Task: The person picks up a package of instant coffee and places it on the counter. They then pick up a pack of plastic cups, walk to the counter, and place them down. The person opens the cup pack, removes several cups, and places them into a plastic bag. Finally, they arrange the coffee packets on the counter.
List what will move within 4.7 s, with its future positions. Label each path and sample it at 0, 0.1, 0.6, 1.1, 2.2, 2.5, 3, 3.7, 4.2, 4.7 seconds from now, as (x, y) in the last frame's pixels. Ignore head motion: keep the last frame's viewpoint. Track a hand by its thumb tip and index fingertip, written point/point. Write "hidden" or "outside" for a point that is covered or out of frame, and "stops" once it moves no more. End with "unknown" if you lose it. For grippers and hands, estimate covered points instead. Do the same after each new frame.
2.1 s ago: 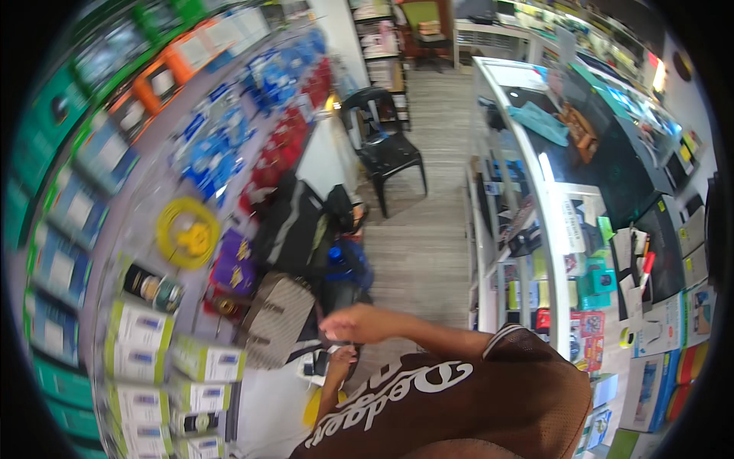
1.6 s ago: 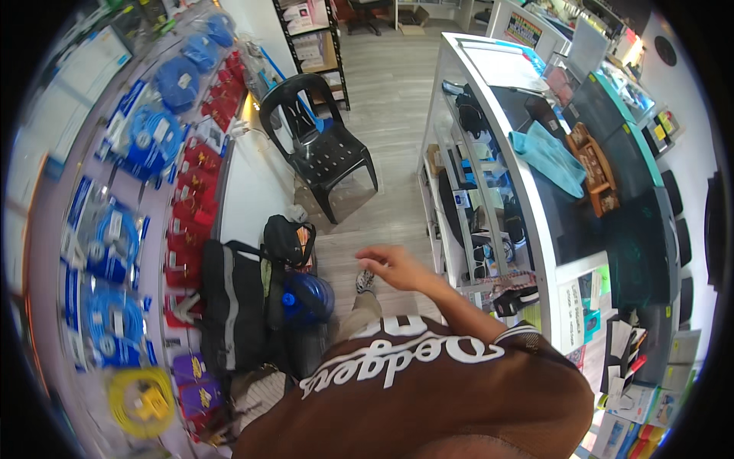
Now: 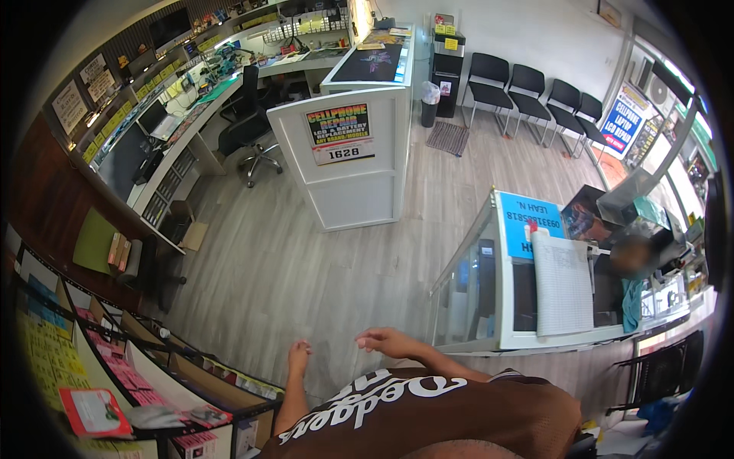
small open cardboard box: hidden hidden hidden hidden (261, 57) (261, 57) (261, 57) (261, 57) (262, 54) (242, 66)
left hand: (305, 342)/(310, 343) (312, 351)/(316, 353) (262, 329)/(263, 327) (225, 261)/(228, 264) (278, 85)/(281, 88) (284, 72)/(286, 76) (298, 61)/(300, 63) (269, 56)/(259, 61) (265, 57)/(256, 59) (248, 68)/(238, 73)
right hand: (360, 344)/(358, 343) (352, 319)/(350, 319) (263, 206)/(267, 210) (199, 146)/(201, 149) (283, 69)/(284, 71) (303, 54)/(304, 57) (304, 47)/(305, 49) (301, 48)/(303, 50) (298, 48)/(301, 50) (295, 55)/(297, 58)

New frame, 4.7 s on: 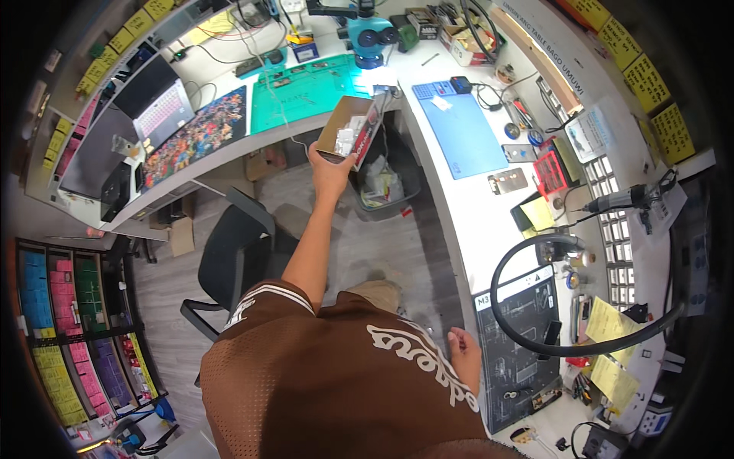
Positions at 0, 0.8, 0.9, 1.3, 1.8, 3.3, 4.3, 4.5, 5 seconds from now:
small open cardboard box: (347, 130) (326, 47) (331, 44) (331, 35) (326, 34) hidden hidden hidden hidden
left hand: (355, 153)/(318, 140) (339, 60)/(307, 60) (341, 58)/(308, 58) (344, 50)/(314, 45) (329, 50)/(318, 47) (402, 288)/(405, 283) outside outside unknown
right hand: (449, 336)/(452, 332) (424, 264)/(427, 266) (423, 263)/(428, 266) (425, 260)/(429, 266) (424, 260)/(428, 266) outside outside outside outside

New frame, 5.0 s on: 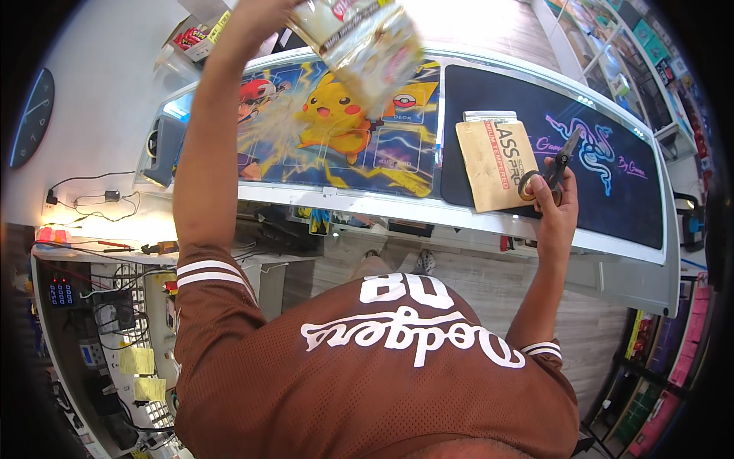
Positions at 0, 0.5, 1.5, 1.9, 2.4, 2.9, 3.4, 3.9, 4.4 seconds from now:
scissors with black and yellow handles: (555, 170) (552, 162) (452, 92) (525, 70) (550, 148) (422, 203) (366, 64) (391, 68) (402, 93)
strip of gold instant coffee sachets: (361, 46) (369, 113) (322, 92) (354, 95) (411, 137) (415, 144) (427, 145) (430, 148) (422, 152)
left hand: outside (344, 124)/(336, 85) (223, 84)/(236, 80) (249, 100)/(261, 99) (332, 128)/(302, 115) (336, 125)/(346, 129) (330, 105)/(331, 121) (328, 117)/(330, 138) (322, 118)/(321, 139)
right hand: (537, 177)/(547, 162) (529, 167)/(541, 143) (432, 103)/(464, 110) (499, 79)/(508, 87) (544, 146)/(543, 120) (436, 192)/(412, 178) (379, 65)/(380, 50) (389, 73)/(397, 60) (386, 113)/(407, 82)

